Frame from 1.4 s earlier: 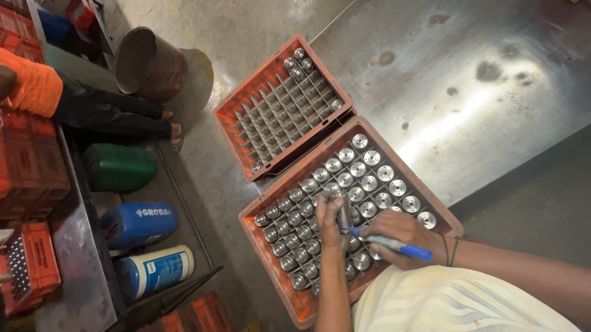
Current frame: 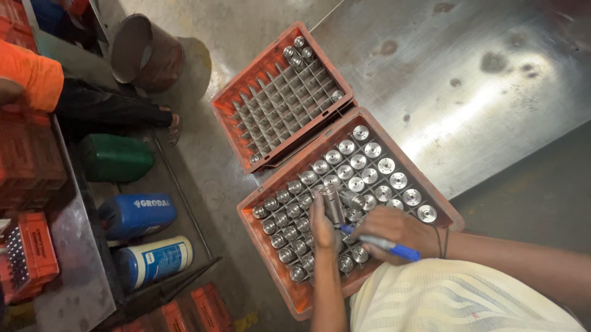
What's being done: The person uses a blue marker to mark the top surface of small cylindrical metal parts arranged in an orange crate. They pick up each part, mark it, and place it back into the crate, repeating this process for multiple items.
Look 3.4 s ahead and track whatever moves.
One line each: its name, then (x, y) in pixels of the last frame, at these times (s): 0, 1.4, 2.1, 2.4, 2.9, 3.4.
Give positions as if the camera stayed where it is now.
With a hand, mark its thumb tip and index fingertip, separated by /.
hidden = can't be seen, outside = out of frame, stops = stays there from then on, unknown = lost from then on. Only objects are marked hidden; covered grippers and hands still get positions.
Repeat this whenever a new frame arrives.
blue marker: (380, 243) (406, 213) (386, 240) (389, 241) (399, 226) (405, 218)
cylindrical metal part: (333, 206) (342, 196) stops
cylindrical metal part: hidden (317, 215) (335, 210) (338, 214) (333, 226) hidden
left hand: (314, 194)/(335, 188) (326, 209)/(320, 207) (319, 201)/(329, 192) (328, 200)/(332, 189) (340, 232)/(329, 217) (337, 206)/(332, 208)
right hand: (363, 238)/(356, 231) (385, 214)/(378, 202) (367, 239)/(361, 230) (370, 243)/(364, 235) (379, 227)/(371, 216) (383, 219)/(376, 207)

